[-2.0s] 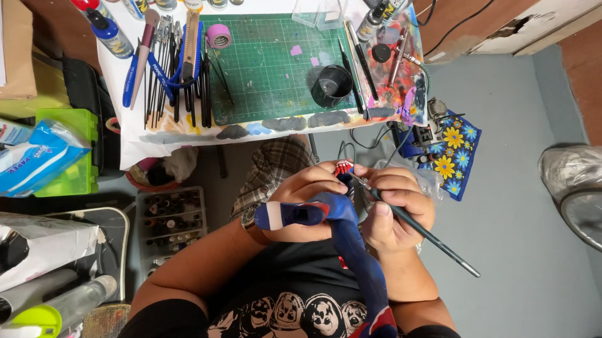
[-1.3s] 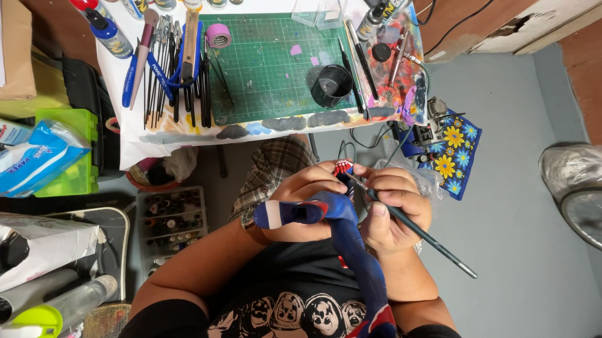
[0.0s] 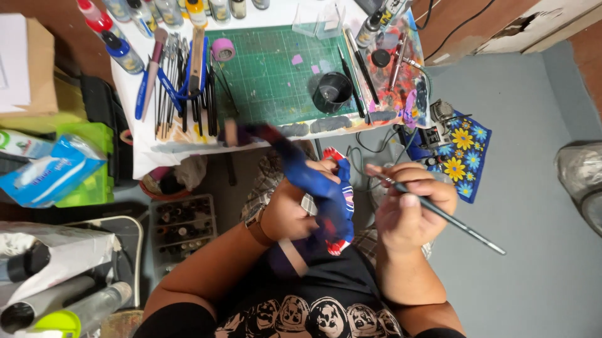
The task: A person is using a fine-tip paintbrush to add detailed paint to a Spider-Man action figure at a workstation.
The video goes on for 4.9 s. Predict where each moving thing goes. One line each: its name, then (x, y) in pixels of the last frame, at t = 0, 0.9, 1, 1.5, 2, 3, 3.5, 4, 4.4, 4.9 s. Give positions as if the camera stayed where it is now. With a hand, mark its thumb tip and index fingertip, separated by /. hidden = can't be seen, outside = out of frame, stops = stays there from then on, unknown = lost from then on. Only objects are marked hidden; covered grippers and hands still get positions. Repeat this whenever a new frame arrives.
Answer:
Spider-Man action figure: (325, 192) (314, 162) (314, 162) (319, 161) (324, 159) (326, 175) (316, 161) (333, 167) stops
fine-tip paintbrush with dark handle: (436, 211) (465, 213) (464, 212) (464, 214) (467, 216) (469, 221) (468, 219) (466, 215) stops
left hand: (333, 223)/(333, 187) (324, 191)/(325, 157) (326, 191)/(327, 156) (336, 191)/(335, 159) (336, 188)/(339, 156) (335, 214)/(356, 179) (325, 189)/(336, 164) (345, 187)/(344, 179) stops
right hand: (411, 195)/(412, 190) (442, 196)/(447, 192) (441, 194)/(445, 192) (439, 194)/(445, 192) (444, 198)/(449, 196) (448, 203)/(453, 200) (448, 202)/(452, 199) (445, 198)/(449, 195) stops

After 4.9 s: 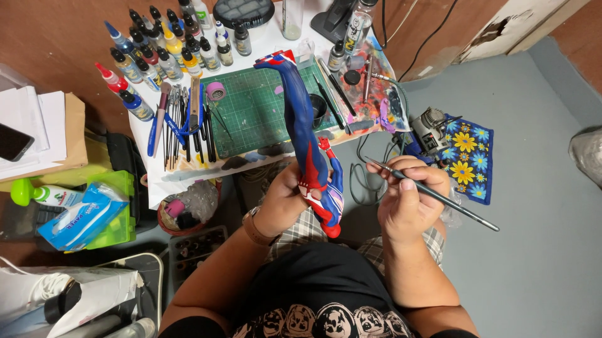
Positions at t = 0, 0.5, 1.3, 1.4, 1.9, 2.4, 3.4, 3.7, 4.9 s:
Spider-Man action figure: (312, 169) (307, 162) (347, 161) (349, 163) (350, 175) stops
fine-tip paintbrush with dark handle: (430, 192) (428, 191) (447, 181) (453, 182) (454, 187) (451, 188) (442, 192) stops
left hand: (325, 185)/(323, 181) (318, 181)/(319, 174) (323, 198)/(320, 206) (326, 204)/(323, 211) (325, 208)/(322, 216) (329, 207)/(326, 214) stops
right hand: (407, 180)/(411, 177) (405, 178)/(410, 176) (410, 194)/(413, 183) (413, 193)/(418, 183) (403, 194)/(411, 185) (397, 194)/(404, 187) (383, 195)/(390, 189) stops

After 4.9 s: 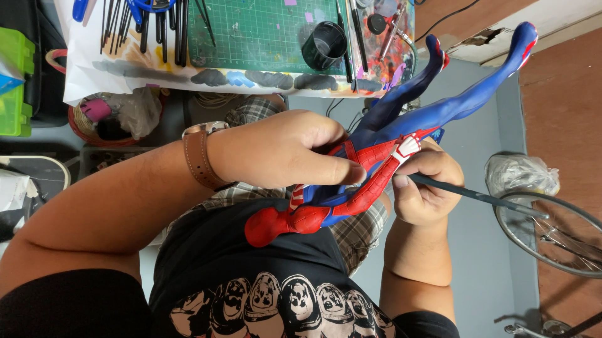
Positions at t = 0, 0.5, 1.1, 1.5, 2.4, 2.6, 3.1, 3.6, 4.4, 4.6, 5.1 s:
Spider-Man action figure: (388, 142) (387, 142) (386, 142) (385, 141) (385, 140) (384, 139) (383, 139) (355, 138) (274, 110) (263, 107) (264, 96)
fine-tip paintbrush with dark handle: (457, 190) (456, 191) (458, 189) (456, 189) (457, 187) (457, 187) (457, 187) (472, 170) (418, 86) (399, 54) (371, 35)
left hand: (352, 174)/(330, 179) (351, 176)/(328, 178) (349, 175)/(328, 177) (349, 174)/(329, 176) (349, 173)/(330, 175) (347, 172)/(330, 175) (349, 173)/(329, 176) (320, 159)/(310, 155) (282, 149)/(288, 117) (268, 143)/(272, 121) (266, 117)/(281, 87)
right hand: (392, 172)/(397, 168) (392, 173)/(397, 169) (393, 173)/(398, 169) (391, 173)/(395, 169) (393, 172)/(398, 168) (392, 171)/(397, 167) (390, 171)/(397, 167) (427, 170)/(434, 164) (396, 76)/(400, 73) (380, 53)/(379, 49) (349, 37)/(350, 31)

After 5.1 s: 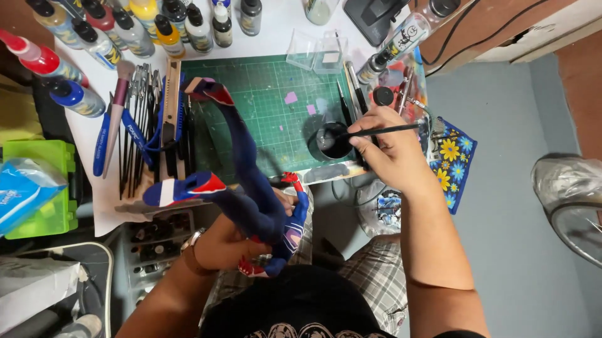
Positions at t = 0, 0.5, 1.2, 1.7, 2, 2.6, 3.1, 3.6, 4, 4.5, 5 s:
Spider-Man action figure: (269, 223) (272, 221) (323, 280) outside outside outside (343, 336) outside outside outside (343, 336)
fine-tip paintbrush with dark handle: (374, 131) (379, 131) (487, 321) outside outside outside outside outside outside outside outside
left hand: (273, 246)/(286, 209) (279, 239)/(288, 206) (336, 252)/(341, 243) (356, 299)/(359, 310) (363, 306)/(366, 303) (356, 316)/(360, 307) (357, 303)/(359, 307) (353, 308)/(358, 311) (355, 304)/(359, 313) (352, 307)/(360, 316) (353, 301)/(359, 313)
right hand: (352, 134)/(352, 128) (356, 137)/(354, 129) (450, 325)/(442, 307) outside outside outside outside outside outside outside outside

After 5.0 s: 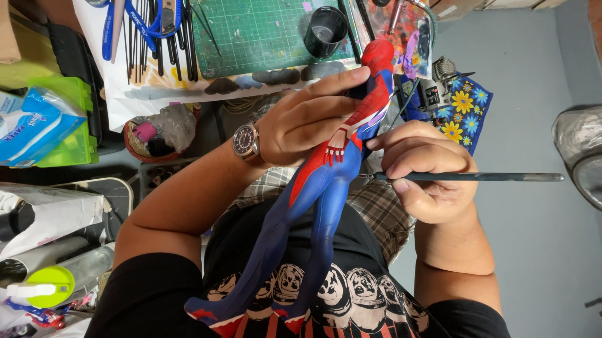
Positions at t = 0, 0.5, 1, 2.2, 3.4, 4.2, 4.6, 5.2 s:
Spider-Man action figure: (333, 162) (333, 162) (334, 161) (334, 160) (339, 138) stops
fine-tip paintbrush with dark handle: (458, 177) (459, 174) (460, 172) (461, 170) (445, 155) stops
left hand: (343, 138)/(345, 125) (342, 138)/(344, 125) (344, 138)/(345, 124) (343, 136)/(345, 122) (353, 113)/(358, 109) (356, 115)/(366, 105) (355, 114)/(360, 109) (354, 113)/(366, 103)
right hand: (394, 178)/(392, 174) (397, 177)/(394, 175) (398, 177)/(395, 173) (400, 174)/(397, 173) (394, 164)/(390, 158) stops

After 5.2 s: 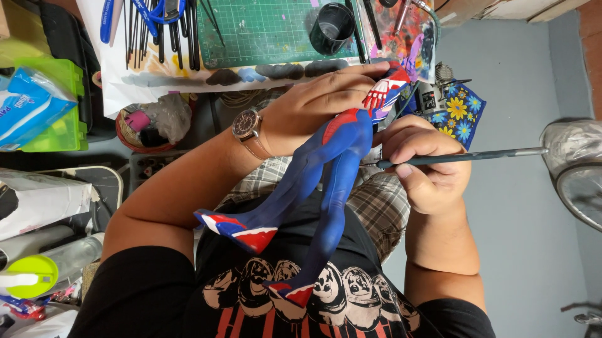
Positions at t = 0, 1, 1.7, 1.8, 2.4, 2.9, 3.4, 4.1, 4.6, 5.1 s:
Spider-Man action figure: (346, 135) (345, 136) (346, 137) (346, 137) (346, 137) (346, 137) (346, 137) (346, 136) (342, 145) (331, 155)
fine-tip paintbrush with dark handle: (451, 158) (450, 158) (450, 158) (450, 158) (452, 159) (452, 159) (452, 158) (452, 158) (460, 154) (482, 161)
left hand: (361, 111)/(374, 101) (362, 116)/(378, 101) (363, 119)/(381, 103) (362, 115)/(370, 108) (366, 122)/(380, 103) (364, 119)/(382, 101) (365, 119)/(382, 105) (363, 117)/(381, 103) (372, 145)/(371, 101) (348, 125)/(348, 113)
right hand: (398, 163)/(395, 159) (398, 166)/(394, 160) (399, 166)/(394, 160) (398, 167)/(394, 161) (400, 166)/(397, 162) (401, 166)/(397, 162) (401, 166)/(396, 163) (400, 166)/(397, 162) (416, 165)/(412, 158) (449, 166)/(444, 159)

